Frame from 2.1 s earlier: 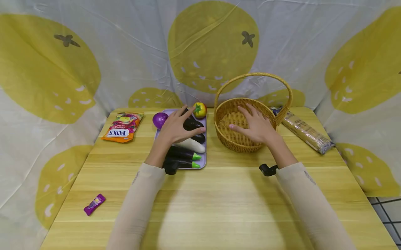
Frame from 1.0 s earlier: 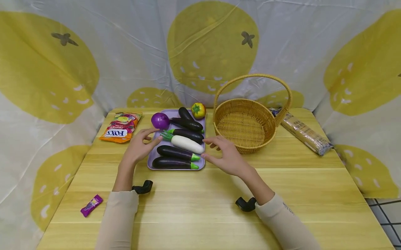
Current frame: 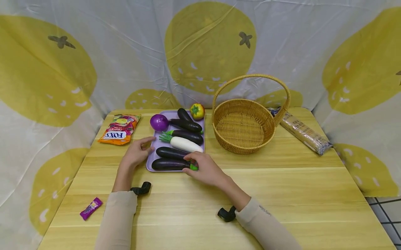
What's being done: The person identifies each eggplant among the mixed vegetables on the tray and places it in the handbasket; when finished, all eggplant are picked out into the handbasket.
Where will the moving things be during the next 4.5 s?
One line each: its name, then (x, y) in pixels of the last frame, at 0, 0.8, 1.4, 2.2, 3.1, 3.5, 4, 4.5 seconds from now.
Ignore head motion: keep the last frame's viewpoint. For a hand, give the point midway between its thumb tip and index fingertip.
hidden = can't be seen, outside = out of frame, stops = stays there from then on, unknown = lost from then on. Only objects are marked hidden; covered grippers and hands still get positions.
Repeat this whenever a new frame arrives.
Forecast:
dark purple eggplant with green stem: (172, 165) (171, 164) (171, 164) (182, 156) (220, 134) (233, 126) (239, 118) (238, 117)
right hand: (179, 165) (176, 165) (177, 164) (188, 158) (225, 136) (238, 128) (243, 119) (242, 117)

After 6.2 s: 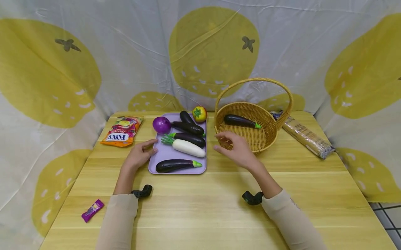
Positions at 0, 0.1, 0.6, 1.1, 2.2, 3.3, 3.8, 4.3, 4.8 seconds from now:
dark purple eggplant with green stem: (177, 165) (177, 165) (177, 165) (177, 165) (176, 167) (191, 151) (212, 139) (235, 125) (240, 124)
right hand: (211, 142) (208, 145) (196, 152) (189, 158) (178, 165) (195, 152) (216, 139) (239, 126) (243, 124)

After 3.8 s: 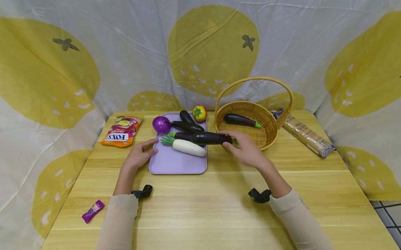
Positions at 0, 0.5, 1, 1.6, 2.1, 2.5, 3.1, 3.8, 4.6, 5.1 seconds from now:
dark purple eggplant with green stem: (212, 139) (236, 124) (241, 123) stops
right hand: (217, 139) (239, 125) (244, 123) (243, 124) (243, 123) (234, 125) (207, 131) (195, 135) (191, 136) (190, 137)

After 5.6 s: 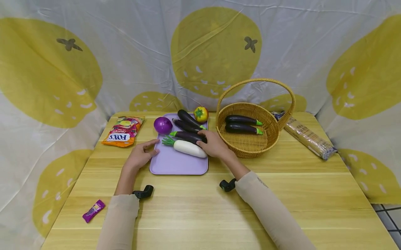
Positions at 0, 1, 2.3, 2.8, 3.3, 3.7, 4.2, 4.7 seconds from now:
dark purple eggplant with green stem: (189, 138) (207, 132) (243, 130) (243, 134) (246, 135) stops
right hand: (193, 137) (213, 133) (249, 132) (249, 134) (247, 130) (239, 129) (215, 136) (198, 135)

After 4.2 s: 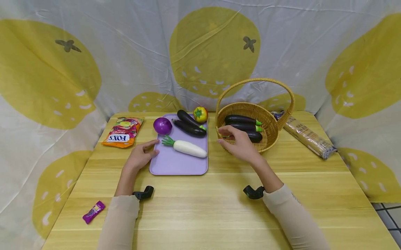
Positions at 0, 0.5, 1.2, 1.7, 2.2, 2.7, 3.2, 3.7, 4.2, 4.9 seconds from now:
dark purple eggplant with pale stem: (189, 128) (189, 128) (189, 128) (188, 127) (188, 128) (189, 129) (193, 129) (209, 133) (238, 130) (244, 138)
right hand: (214, 136) (198, 135) (192, 132) (191, 129) (191, 131) (193, 132) (198, 131) (219, 135) (246, 132) (251, 140)

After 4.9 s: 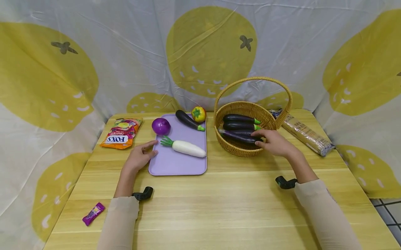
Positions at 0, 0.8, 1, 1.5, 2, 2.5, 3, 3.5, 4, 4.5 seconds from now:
right hand: (250, 139) (244, 135) (238, 135) (219, 131) (200, 132) (191, 130) (188, 127) stops

